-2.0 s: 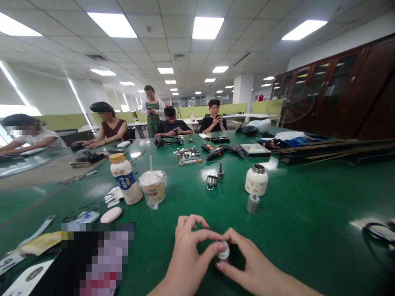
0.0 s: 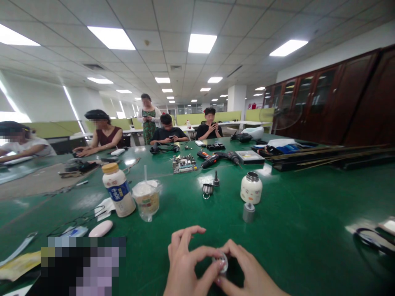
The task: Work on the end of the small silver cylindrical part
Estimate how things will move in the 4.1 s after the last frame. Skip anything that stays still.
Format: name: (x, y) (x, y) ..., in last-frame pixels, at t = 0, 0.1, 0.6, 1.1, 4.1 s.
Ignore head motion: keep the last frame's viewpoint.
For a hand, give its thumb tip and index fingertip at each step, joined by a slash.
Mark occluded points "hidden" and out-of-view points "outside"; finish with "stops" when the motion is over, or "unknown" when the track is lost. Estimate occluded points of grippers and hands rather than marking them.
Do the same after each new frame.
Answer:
left hand: (215, 258)/(222, 257) (213, 255)/(219, 253) (221, 279)/(215, 241) (218, 279)/(221, 256) (224, 274)/(221, 262)
right hand: (220, 279)/(218, 266) (219, 279)/(218, 266) (235, 276)/(217, 250) (216, 254)/(213, 256) (246, 231)/(238, 244)

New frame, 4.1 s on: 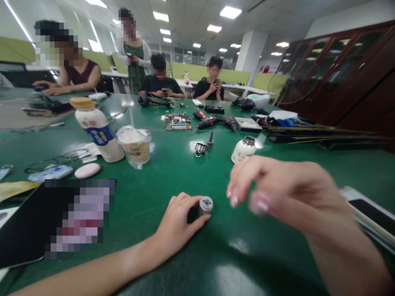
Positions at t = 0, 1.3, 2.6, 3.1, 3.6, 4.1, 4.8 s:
right hand: (247, 178)/(233, 189) (207, 201)/(204, 198) (208, 196)/(209, 194) (212, 191)/(215, 185) (216, 188)/(215, 187) (205, 201)/(205, 201) (209, 193)/(205, 194)

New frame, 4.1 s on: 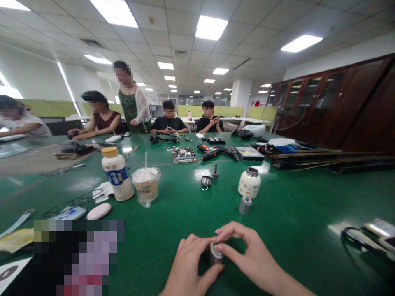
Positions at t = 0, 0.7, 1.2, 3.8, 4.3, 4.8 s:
right hand: (216, 245)/(217, 245) (220, 234)/(215, 237) (225, 231)/(220, 227) (231, 252)/(219, 238) (219, 270)/(215, 237) (216, 265)/(214, 250)

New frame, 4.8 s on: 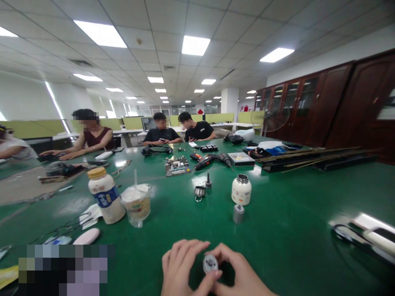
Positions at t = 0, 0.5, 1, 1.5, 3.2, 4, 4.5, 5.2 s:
left hand: (212, 266)/(209, 247) (197, 248)/(200, 243) (203, 253)/(207, 248) (208, 276)/(206, 239) unknown
right hand: (212, 282)/(209, 266) (210, 286)/(208, 267) (210, 285)/(210, 271) (217, 281)/(207, 251) (209, 266)/(209, 252) (220, 240)/(219, 236) (209, 262)/(206, 263) (217, 254)/(211, 239)

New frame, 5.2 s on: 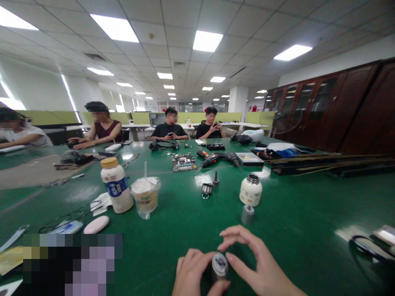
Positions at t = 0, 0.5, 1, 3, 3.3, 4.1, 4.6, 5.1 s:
right hand: (227, 254)/(221, 239) (228, 242)/(227, 237) (221, 259)/(220, 256) (221, 259)/(218, 254) (223, 258)/(218, 247) (228, 243)/(226, 237) (218, 262)/(217, 259) (219, 264)/(213, 261)

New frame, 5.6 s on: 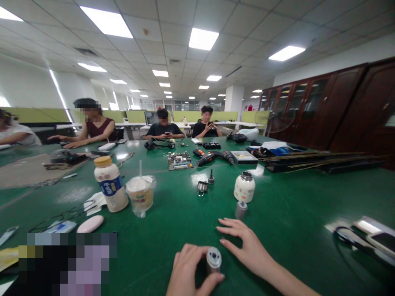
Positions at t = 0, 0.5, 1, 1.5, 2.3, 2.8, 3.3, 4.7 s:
right hand: (221, 240)/(216, 231) (211, 259)/(206, 261) (228, 238)/(221, 215) (223, 249)/(216, 224) (218, 262)/(207, 254) (214, 254)/(217, 255) (221, 237)/(218, 235) (221, 236)/(222, 233)

